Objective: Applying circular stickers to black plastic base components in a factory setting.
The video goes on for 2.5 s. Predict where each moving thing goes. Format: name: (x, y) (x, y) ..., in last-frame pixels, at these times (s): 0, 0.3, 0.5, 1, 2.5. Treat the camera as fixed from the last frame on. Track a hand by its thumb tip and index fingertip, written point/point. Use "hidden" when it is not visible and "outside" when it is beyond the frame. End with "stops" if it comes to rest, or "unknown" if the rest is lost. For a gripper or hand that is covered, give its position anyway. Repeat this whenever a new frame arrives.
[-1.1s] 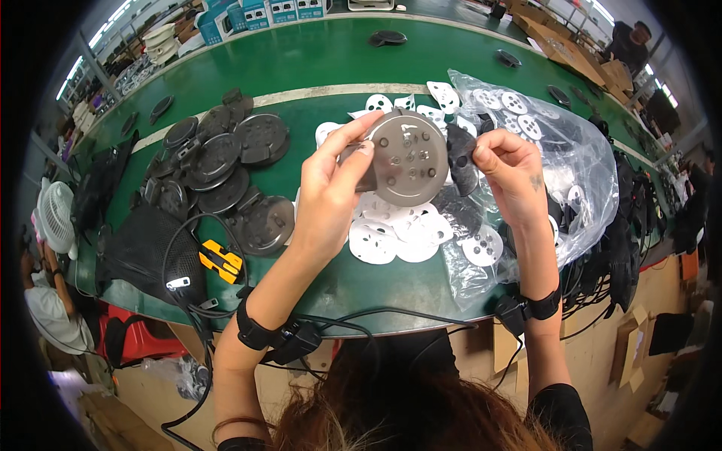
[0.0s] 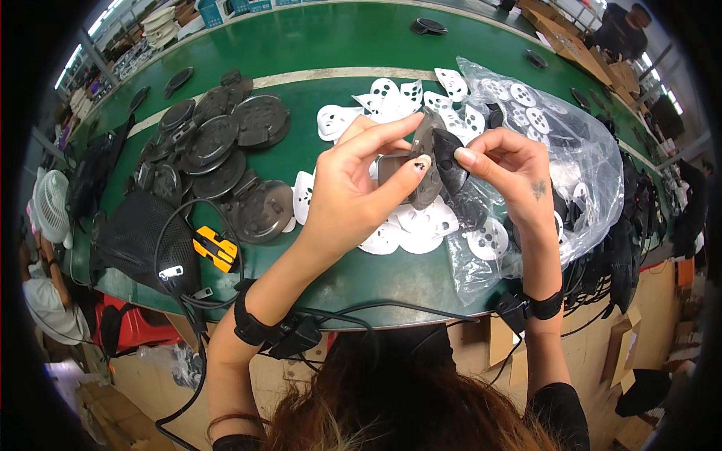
round dark plastic base: (422, 163) (422, 162) (421, 161) (429, 153) (395, 69)
black circular sticker: (450, 160) (449, 158) (446, 158) (440, 148) (396, 66)
left hand: (420, 169)/(421, 119) (423, 169)/(422, 119) (421, 168)/(420, 117) (419, 171)/(420, 120) (344, 126)/(337, 113)
right hand: (462, 156)/(468, 157) (462, 150)/(467, 154) (458, 153)/(462, 156) (419, 177)/(453, 134) (405, 62)/(404, 74)

